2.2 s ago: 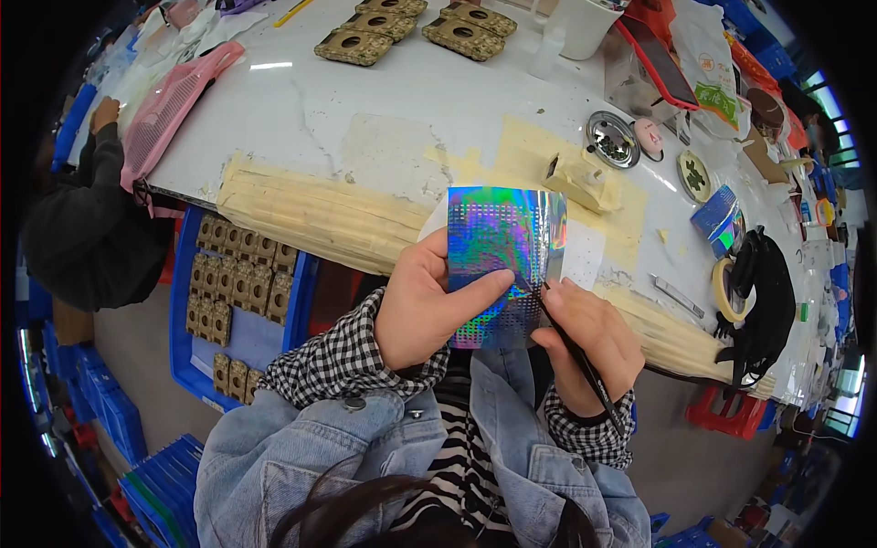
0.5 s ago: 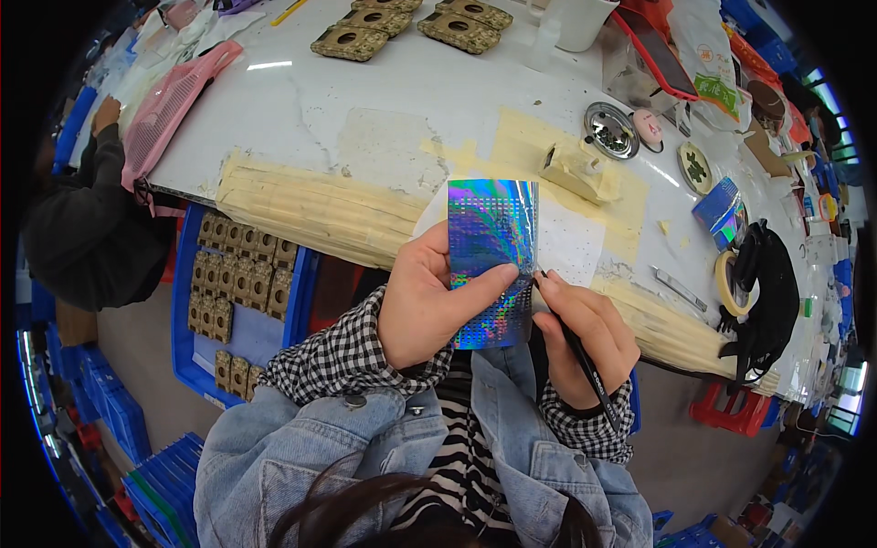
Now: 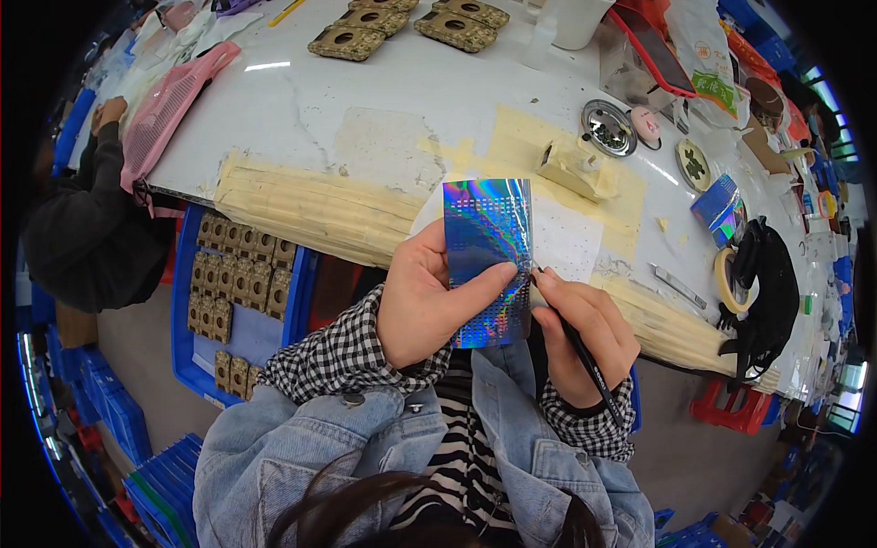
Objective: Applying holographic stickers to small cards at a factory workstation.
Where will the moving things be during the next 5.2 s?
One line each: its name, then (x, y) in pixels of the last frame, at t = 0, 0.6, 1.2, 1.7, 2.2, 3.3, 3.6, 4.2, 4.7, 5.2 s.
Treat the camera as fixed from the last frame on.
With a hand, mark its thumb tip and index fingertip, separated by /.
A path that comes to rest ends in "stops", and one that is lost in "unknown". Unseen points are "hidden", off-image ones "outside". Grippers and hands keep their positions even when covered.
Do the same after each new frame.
holographic foil sticker sheet: (489, 259) (487, 260) (488, 260) (490, 257) (489, 256) (489, 254) (489, 253) (486, 255) (487, 254) (456, 212)
black tweezers: (582, 352) (582, 351) (570, 355) (558, 360) (557, 360) (559, 353) (559, 353) (565, 349) (581, 345) (604, 316)
right hand: (532, 311)/(546, 279) (532, 310)/(545, 277) (526, 312)/(539, 281) (517, 316)/(534, 285) (513, 319)/(529, 287) (512, 317)/(526, 283) (513, 317)/(526, 283) (517, 323)/(527, 285) (532, 315)/(542, 278) (574, 283)/(584, 255)

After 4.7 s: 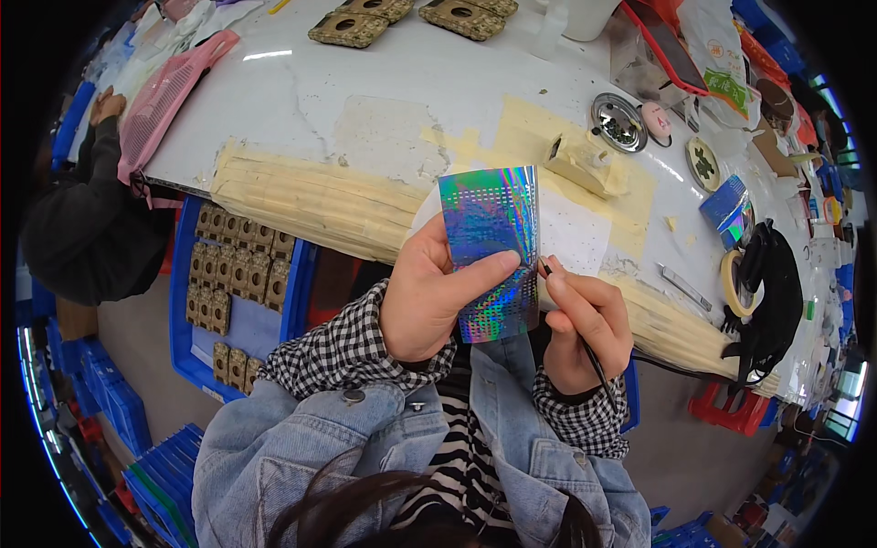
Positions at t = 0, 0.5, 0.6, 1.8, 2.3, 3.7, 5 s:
holographic foil sticker sheet: (492, 251) (460, 206) (458, 205) (474, 217) (492, 236) (491, 248) (498, 253)
black tweezers: (588, 348) (610, 316) (609, 311) (633, 326) (577, 351) (578, 351) (573, 366)
left hand: (509, 258)/(510, 218) (455, 217)/(453, 176) (450, 216)/(449, 178) (472, 225)/(475, 189) (499, 247)/(501, 207) (508, 262)/(493, 195) (513, 256)/(511, 202)
right hand: (538, 316)/(549, 278) (580, 281)/(591, 253) (578, 277)/(588, 249) (585, 301)/(607, 263) (522, 314)/(548, 277) (525, 308)/(551, 276) (523, 319)/(539, 289)

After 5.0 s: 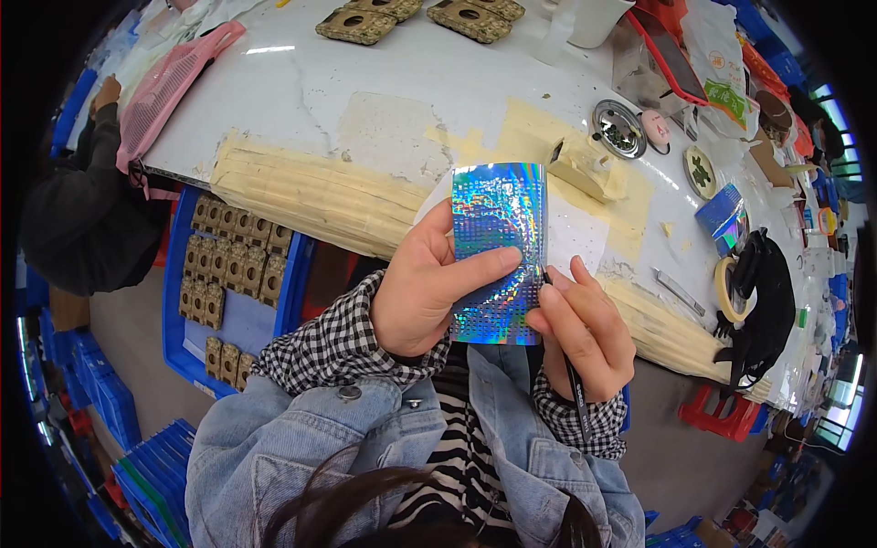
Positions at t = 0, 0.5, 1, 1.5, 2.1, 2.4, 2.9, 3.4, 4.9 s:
holographic foil sticker sheet: (499, 252) (481, 221) (486, 229) (491, 237) (502, 250) (502, 250) (499, 251) (499, 249) (470, 211)
black tweezers: (570, 364) (614, 325) (612, 318) (634, 351) (586, 356) (586, 353) (572, 362) (552, 368) (614, 318)
left hand: (513, 256)/(512, 203) (475, 226)/(469, 176) unknown
right hand: (521, 318)/(539, 288) (585, 286)/(597, 266) (579, 286)/(592, 267) (577, 316)/(603, 288) (528, 315)/(549, 284) (528, 313)/(549, 280) (519, 310)/(538, 285) (512, 314)/(524, 293) (588, 280)/(599, 263)

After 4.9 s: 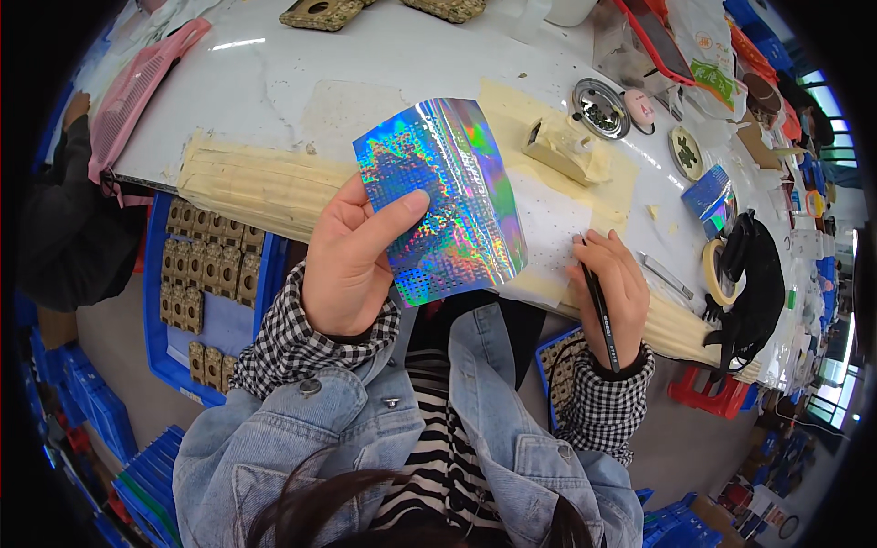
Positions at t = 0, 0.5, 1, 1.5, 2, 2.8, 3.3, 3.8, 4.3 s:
holographic foil sticker sheet: (443, 200) (447, 204) (446, 204) (476, 238) (476, 248) stops
black tweezers: (600, 306) (609, 295) (611, 305) (613, 345) (556, 357) (553, 354) (546, 362) (535, 369) (537, 368)
left hand: (419, 200)/(426, 166) (422, 202)/(429, 167) (419, 201)/(426, 167) (464, 241)/(477, 204) (475, 259)/(488, 221) (479, 257)/(485, 216) (477, 253)/(489, 217) stops
right hand: (571, 266)/(582, 249) (577, 260)/(590, 246) (590, 267)/(593, 252) (561, 317)/(597, 276) (506, 311)/(519, 283) (509, 306)/(519, 279) (504, 302)/(517, 279) (492, 313)/(504, 286) (492, 314)/(499, 287)

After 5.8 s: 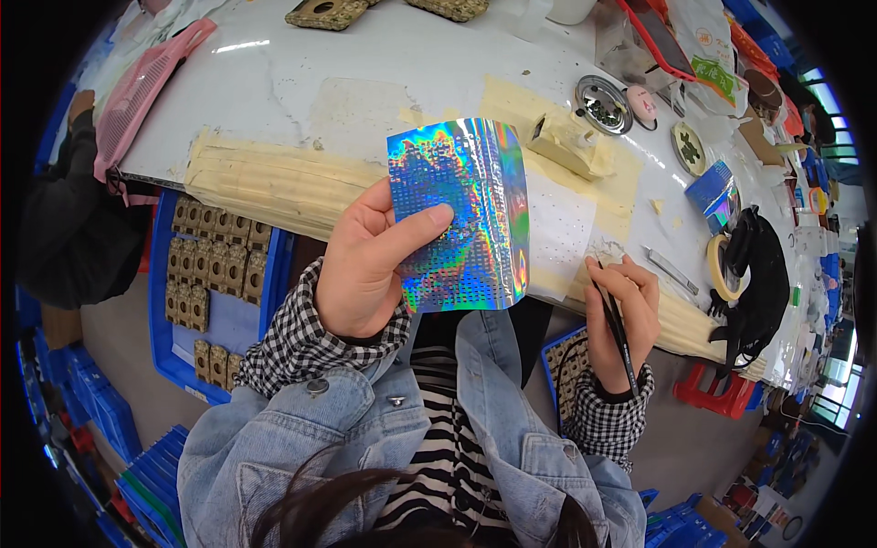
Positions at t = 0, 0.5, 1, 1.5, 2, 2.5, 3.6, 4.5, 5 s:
holographic foil sticker sheet: (459, 216) (492, 238) (495, 243) (491, 242) (490, 244) (490, 245) hidden (486, 249) (490, 252)
black tweezers: (617, 329) (580, 360) (573, 347) (572, 348) (559, 358) (558, 358) (554, 364) (551, 363) (578, 357)
left hand: (443, 212)/(451, 176) (484, 239)/(497, 203) (494, 247)/(504, 211) stops
right hand: (590, 288)/(596, 269) (520, 328)/(547, 285) (513, 315)/(544, 277) (511, 308)/(539, 273) (508, 308)/(529, 278) (504, 312)/(526, 279) (502, 314)/(521, 281) (498, 321)/(512, 287) (515, 325)/(529, 285)

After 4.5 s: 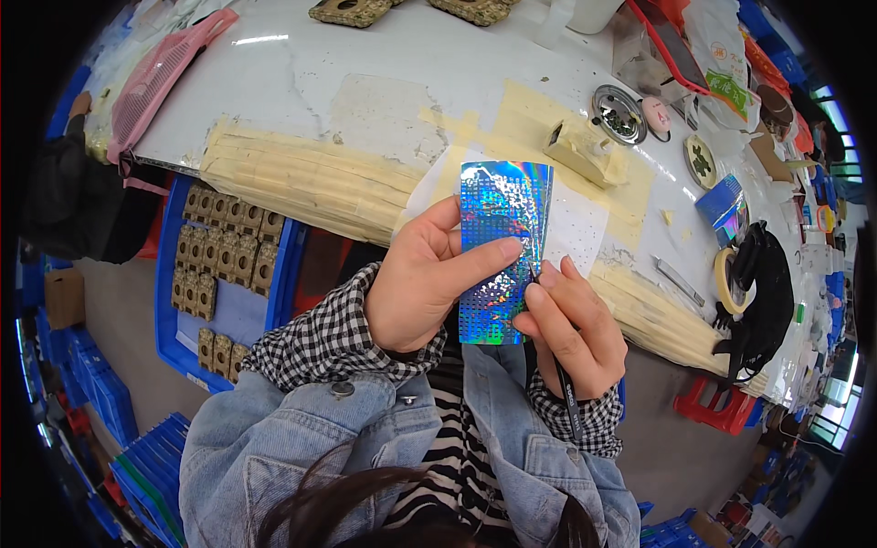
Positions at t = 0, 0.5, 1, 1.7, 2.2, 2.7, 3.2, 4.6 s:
holographic foil sticker sheet: (503, 249) (506, 253) (494, 234) (481, 204) (488, 211) (516, 231) (515, 230) (507, 228)
black tweezers: (560, 366) (588, 360) (641, 309) (622, 301) (669, 292) (612, 330) (596, 341) (614, 319)
left hand: (511, 247)/(519, 207) (512, 250)/(519, 211) (481, 226)/(487, 184) (458, 195)/(463, 157) (471, 212)/(484, 188) (510, 230)/(525, 210) (516, 231)/(528, 208) (513, 236)/(524, 204)
right hand: (510, 321)/(526, 288) (527, 326)/(544, 286) (606, 269)/(619, 248) (597, 257)/(604, 236) (633, 254)/(636, 237) (544, 314)/(564, 259) (534, 311)/(556, 263) (546, 296)/(562, 244)

